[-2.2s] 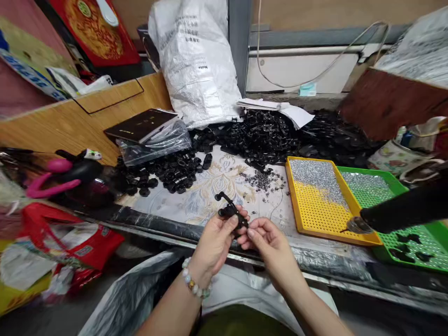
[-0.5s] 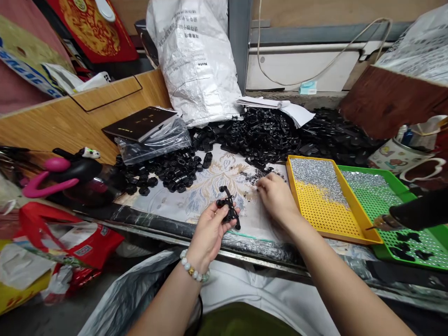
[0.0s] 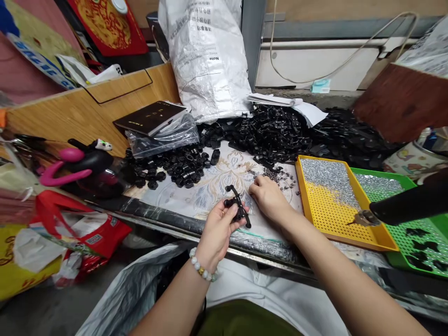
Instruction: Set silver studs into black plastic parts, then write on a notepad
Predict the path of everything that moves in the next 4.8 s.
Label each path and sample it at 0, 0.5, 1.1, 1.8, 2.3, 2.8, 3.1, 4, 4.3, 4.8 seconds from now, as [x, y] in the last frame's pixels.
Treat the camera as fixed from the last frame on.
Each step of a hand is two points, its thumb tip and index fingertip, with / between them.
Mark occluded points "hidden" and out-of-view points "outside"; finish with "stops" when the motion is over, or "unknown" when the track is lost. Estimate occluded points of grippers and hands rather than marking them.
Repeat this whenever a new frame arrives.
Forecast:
black plastic wheeled frame: [238, 205] [243, 202] [253, 204] [277, 203] [283, 206] [281, 210] stops
small black plastic insert: hidden hidden hidden hidden [233, 163] [256, 213] [256, 213] [269, 212] stops
left hand: [239, 203]/[239, 202] [244, 204]/[241, 199] [252, 203]/[251, 195] [233, 158]/[228, 153] [238, 171]/[237, 167] [256, 204]/[258, 195] [256, 204]/[254, 192] [271, 217]/[267, 202] stops
right hand: [252, 192]/[251, 195] [257, 211]/[252, 215] [264, 206]/[259, 206] [271, 209]/[266, 206] [281, 210]/[274, 206] [275, 215]/[274, 215] [272, 217]/[270, 217] [272, 215]/[272, 215] [273, 216]/[273, 218] [274, 212]/[274, 218]

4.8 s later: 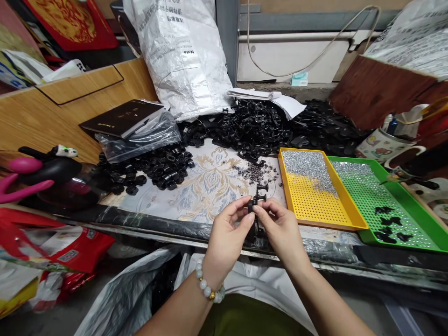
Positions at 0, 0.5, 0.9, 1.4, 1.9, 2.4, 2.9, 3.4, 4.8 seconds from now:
black plastic wheeled frame: [258, 203] [258, 201] [250, 207] [232, 204] [225, 208] [232, 206] [232, 207] [238, 211] [241, 212]
small black plastic insert: [252, 206] [252, 203] [244, 205] [227, 197] [219, 202] [228, 201] [228, 201] [236, 211] hidden
oblong black plastic cover: hidden hidden hidden hidden hidden hidden hidden [259, 198] [239, 211]
left hand: [254, 213]/[250, 197] [255, 209]/[251, 195] [244, 202]/[241, 188] [233, 195]/[233, 190] [228, 199]/[224, 193] [234, 200]/[232, 195] [234, 199]/[231, 193] [235, 196]/[244, 194] [244, 215]/[234, 189]
right hand: [254, 206]/[255, 212] [253, 206]/[262, 210] [248, 209]/[253, 212] [236, 210]/[235, 205] [236, 212]/[228, 204] [295, 145]/[296, 142] [335, 149]/[339, 147] [272, 178]/[267, 175] [237, 209]/[238, 209]

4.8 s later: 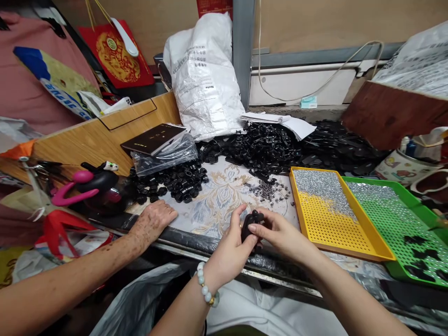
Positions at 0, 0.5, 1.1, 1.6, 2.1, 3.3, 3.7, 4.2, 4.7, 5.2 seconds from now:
black plastic wheeled frame: [252, 229] [250, 219] [251, 222] [284, 242] [289, 243] [291, 245] [287, 245] [287, 244] [286, 242] [279, 238]
oblong black plastic cover: [251, 227] [248, 225] [250, 226] [279, 238] [285, 241] [287, 243] [284, 243] [283, 241] [282, 239] [276, 235]
black electric screwdriver: outside outside outside outside outside outside [418, 185] outside outside outside
left hand: [256, 231]/[246, 205] [244, 214]/[249, 209] [249, 221]/[248, 216] [285, 232]/[281, 229] [294, 235]/[289, 232] [297, 236]/[289, 233] [294, 237]/[286, 234] [288, 235]/[285, 233] [289, 233]/[285, 232] [280, 229]/[277, 226]
right hand: [249, 225]/[249, 226] [273, 240]/[258, 232] [264, 237]/[262, 234] [417, 156]/outside outside outside [386, 186]/[360, 166] [415, 186]/[441, 174] [429, 224]/outside [281, 223]/[283, 219]

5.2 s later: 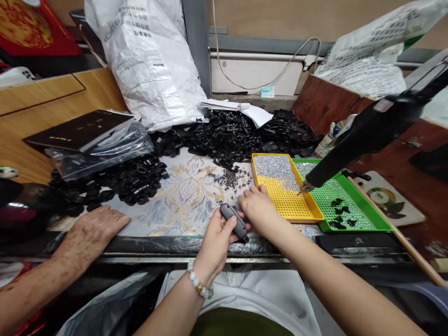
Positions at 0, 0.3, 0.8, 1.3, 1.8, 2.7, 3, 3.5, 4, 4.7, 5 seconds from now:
black plastic wheeled frame: [237, 223] [234, 221] [238, 224] [241, 224] [242, 224] [240, 227] [240, 226] [240, 227] [242, 231] [240, 220] [241, 220]
oblong black plastic cover: [234, 221] [232, 220] [235, 222] [238, 223] [239, 223] [237, 224] [238, 224] [238, 225] [240, 229] [237, 218] [239, 218]
black electric screwdriver: [364, 135] [364, 135] [364, 134] [316, 141] [302, 140] [292, 160] [287, 163] [290, 164] [294, 175] [313, 133] [302, 143]
left hand: [236, 215]/[236, 213] [236, 215]/[235, 212] [239, 215]/[236, 214] [242, 216]/[241, 215] [243, 216]/[241, 215] [243, 215]/[240, 215] [243, 215]/[239, 215] [242, 219]/[241, 217] [247, 222]/[243, 220] [242, 214]/[241, 210] [245, 221]/[243, 208]
right hand: [241, 208]/[244, 204] [250, 217]/[252, 217] [349, 147]/[353, 132] [297, 141]/[299, 143] [284, 140]/[289, 141] [251, 175]/[245, 172] [247, 179]/[243, 177] [249, 181]/[242, 177] [248, 190]/[248, 186] [291, 133]/[288, 141] [282, 143]/[288, 144]

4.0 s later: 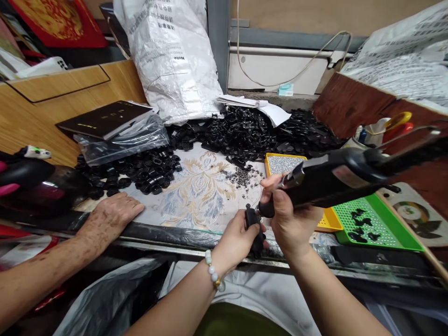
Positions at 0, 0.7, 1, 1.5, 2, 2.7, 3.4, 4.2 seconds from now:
black plastic wheeled frame: [256, 231] [253, 221] [254, 222] [252, 217] [249, 214] [248, 215] [254, 222] [254, 222]
oblong black plastic cover: [254, 230] [250, 218] [252, 219] [250, 215] [247, 212] [246, 212] [252, 218] [252, 218]
black electric screwdriver: [328, 179] [344, 136] [328, 146] [348, 142] [309, 159] [327, 166] [351, 135] [319, 146]
left hand: [261, 223]/[257, 221] [258, 214]/[255, 210] [259, 222]/[257, 209] [254, 218]/[251, 204] [252, 219]/[245, 197] [253, 216]/[248, 202] [257, 221]/[255, 209] [257, 219]/[255, 209]
right hand: [272, 191]/[271, 187] [321, 134]/[314, 142] [307, 145]/[313, 146] [323, 142]/[320, 146] [274, 175]/[268, 177] [281, 182]/[271, 180] [335, 134]/[329, 140] [300, 147]/[306, 148]

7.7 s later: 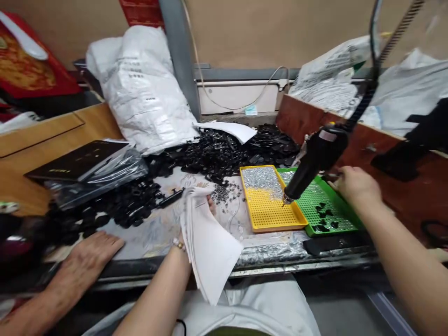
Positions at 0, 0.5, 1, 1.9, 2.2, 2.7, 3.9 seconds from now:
white paper notepad: hidden [211, 241] [205, 237] [203, 233] [199, 231] [202, 233] [202, 232]
black pen: [333, 175] [310, 194] [262, 233] [287, 234] [294, 234] [204, 229] [198, 236]

